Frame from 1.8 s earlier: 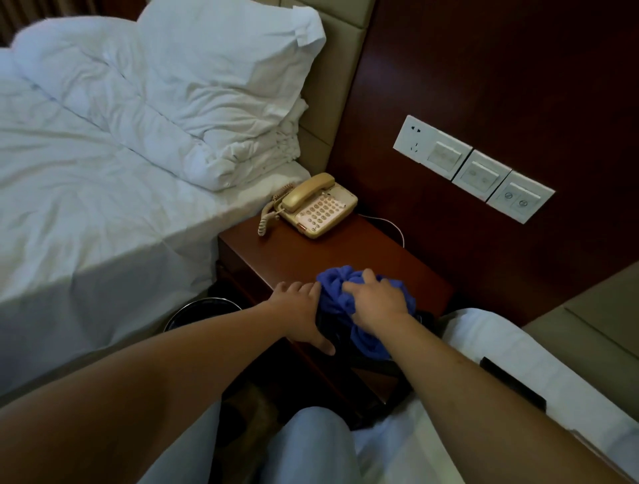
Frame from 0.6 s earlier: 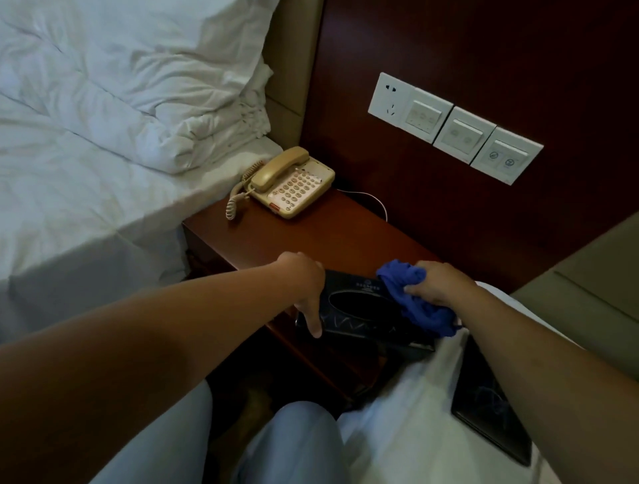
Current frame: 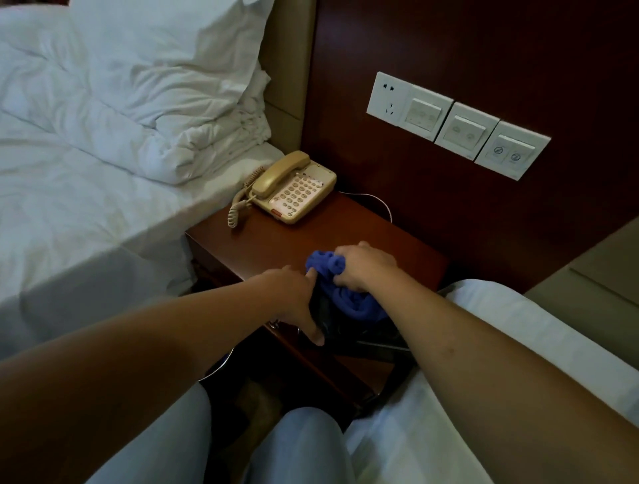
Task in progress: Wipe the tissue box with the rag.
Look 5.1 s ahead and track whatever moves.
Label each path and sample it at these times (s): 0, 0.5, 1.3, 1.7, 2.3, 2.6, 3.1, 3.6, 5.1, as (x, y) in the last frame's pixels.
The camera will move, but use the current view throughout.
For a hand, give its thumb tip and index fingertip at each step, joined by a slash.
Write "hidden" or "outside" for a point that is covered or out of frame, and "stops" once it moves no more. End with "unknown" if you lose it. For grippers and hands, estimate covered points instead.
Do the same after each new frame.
blue rag: (344, 287) (436, 325) (428, 323) (433, 341) (428, 337) (369, 330) (352, 323) (439, 338) (426, 345)
black tissue box: (354, 324) (373, 317) (373, 318) (373, 317) (368, 317) (375, 313) (389, 318) (373, 317) (365, 317)
left hand: (321, 343)/(314, 269) (325, 340)/(320, 264) (324, 347)/(332, 273) (329, 348)/(334, 270) (325, 347)/(333, 268) (323, 343)/(335, 270) (324, 348)/(341, 277) (326, 344)/(333, 268) (301, 350)/(326, 268)
right hand: (336, 277)/(339, 252) (429, 324)/(434, 298) (419, 310)/(428, 290) (429, 337)/(434, 319) (426, 329)/(428, 317) (366, 329)/(363, 311) (337, 325)/(333, 305) (439, 329)/(438, 316) (427, 338)/(420, 326)

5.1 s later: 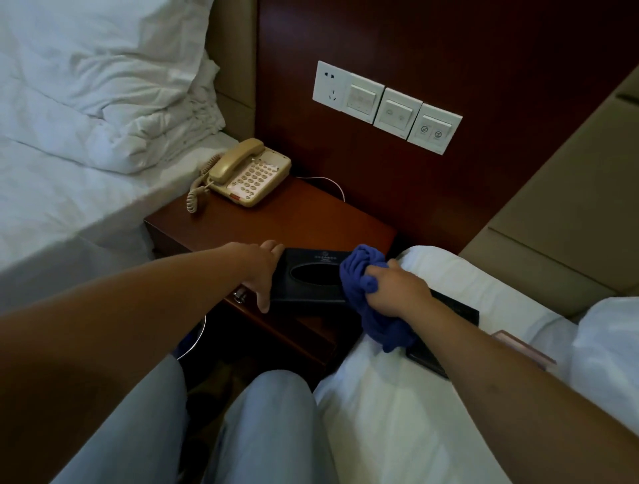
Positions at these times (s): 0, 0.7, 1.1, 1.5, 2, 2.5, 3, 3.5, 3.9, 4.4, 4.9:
blue rag: (371, 297) (348, 298) (354, 299) (355, 276) (377, 325) (451, 273) (382, 235) (360, 209) (385, 276) (369, 231) (361, 280)
black tissue box: (319, 279) (315, 276) (319, 276) (318, 269) (345, 254) (371, 262) (351, 274) (358, 271) (347, 271) (360, 277) (343, 280)
left hand: (263, 312)/(283, 241) (262, 310)/(282, 239) (324, 262)/(322, 264) (305, 223)/(291, 239) (344, 222)/(305, 232) (386, 277)/(360, 241) (359, 281)/(336, 216) (360, 292)/(333, 224) (363, 287)/(340, 233) (359, 295)/(339, 238) (348, 285)/(323, 236)
right hand: (371, 291)/(367, 282) (344, 307)/(343, 278) (350, 293)/(347, 273) (348, 272)/(353, 257) (377, 316)/(371, 299) (453, 241)/(452, 234) (370, 205)/(362, 198) (351, 187)/(350, 169) (371, 242)/(366, 218) (363, 208)/(359, 185) (355, 254)/(345, 225)

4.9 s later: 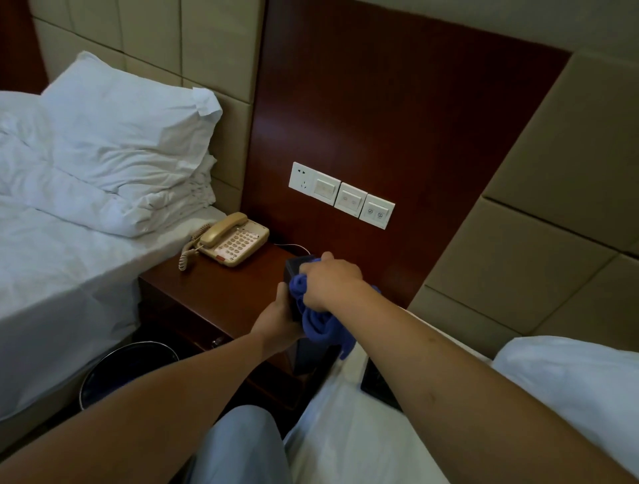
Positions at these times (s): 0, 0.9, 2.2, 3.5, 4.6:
blue rag: (319, 315) (303, 247) (294, 292) (357, 308) (327, 335)
black tissue box: (308, 319) (300, 296) (265, 268) (295, 311) (285, 334)
left hand: (311, 323)/(293, 286) (285, 275)/(289, 232) (251, 241)/(231, 242) (324, 307)/(298, 266) (281, 349)/(262, 284)
right hand: (315, 295)/(309, 276) (299, 254)/(306, 230) (288, 299)/(292, 282) (358, 281)/(356, 267) (308, 297)/(316, 300)

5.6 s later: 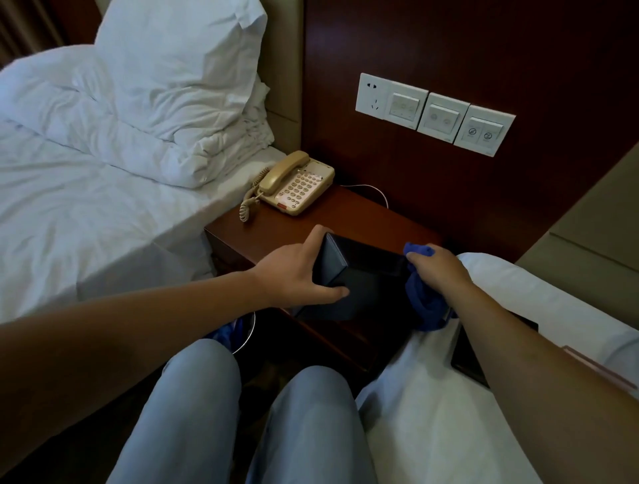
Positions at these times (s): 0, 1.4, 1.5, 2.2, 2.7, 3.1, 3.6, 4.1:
blue rag: (425, 291) (361, 259) (354, 263) (332, 269) (360, 276) (308, 300) (358, 261) (375, 270)
black tissue box: (359, 281) (323, 268) (316, 275) (320, 259) (320, 263) (345, 260) (314, 267) (314, 263)
left hand: (347, 293)/(335, 237) (335, 266)/(289, 229) (333, 249)/(296, 234) (326, 228)/(292, 233) (309, 237)/(280, 243) (302, 241)/(287, 259) (298, 260)/(293, 267) (299, 248)/(287, 251)
right hand: (410, 253)/(413, 260) (359, 229)/(374, 225) (348, 229)/(361, 224) (331, 240)/(344, 236) (349, 248)/(360, 243) (295, 277)/(307, 261) (349, 238)/(358, 235) (367, 237)/(376, 242)

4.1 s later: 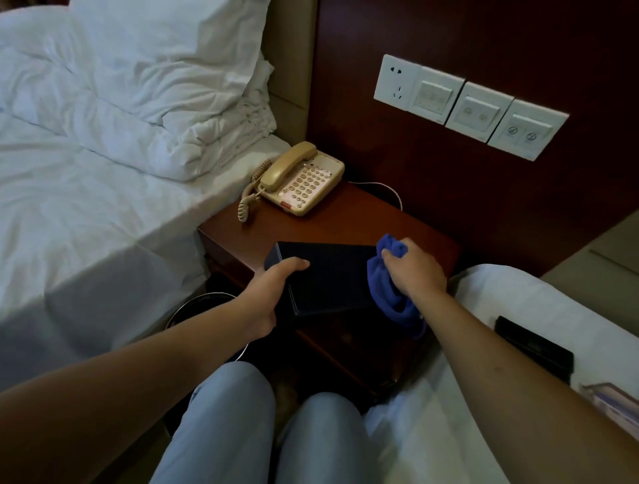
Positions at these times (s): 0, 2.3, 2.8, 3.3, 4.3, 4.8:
blue rag: (393, 285) outside outside (470, 373) (414, 260) (411, 244)
black tissue box: (327, 279) (493, 362) (429, 381) (387, 300) (363, 225) (364, 206)
left hand: (313, 264)/(295, 263) (367, 480)/outside (305, 478)/(423, 474) (301, 301)/(362, 321) (360, 264)/(354, 221) (374, 240)/(362, 204)
right hand: (386, 248)/(394, 252) outside/(593, 352) (547, 399)/(524, 423) (454, 318)/(455, 314) (399, 274)/(404, 239) (400, 246)/(406, 217)

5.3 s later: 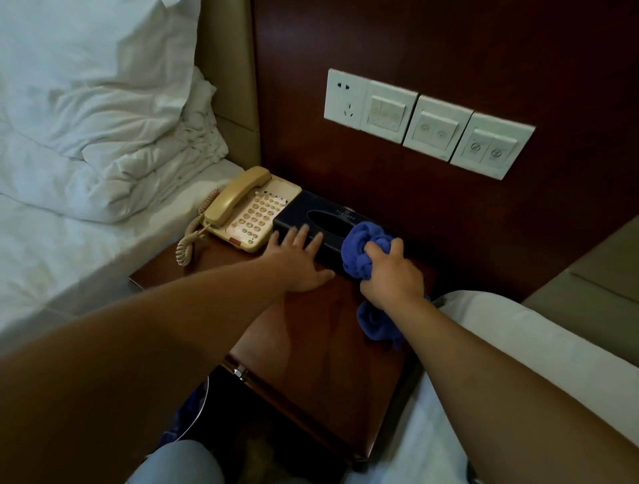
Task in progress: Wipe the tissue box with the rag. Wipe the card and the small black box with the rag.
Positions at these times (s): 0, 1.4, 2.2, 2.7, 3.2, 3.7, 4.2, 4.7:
blue rag: (372, 274) outside outside (357, 446) (332, 424) (335, 398) (310, 391) (312, 457)
printed card in clear acrylic stand: hidden outside (408, 378) (323, 383) (318, 366) (328, 365) (313, 354) (324, 354)
left hand: (334, 271)/(321, 230) outside (381, 422)/(383, 427) (265, 400)/(273, 401) (288, 399)/(298, 366) (297, 405)/(309, 374) (289, 398)/(300, 374) (269, 422)/(290, 380)
right hand: (364, 282)/(370, 250) outside outside/(521, 384) (325, 398)/(315, 352) (284, 388)/(303, 360) (307, 350)/(310, 328) (289, 349)/(296, 333) (280, 406)/(282, 384)

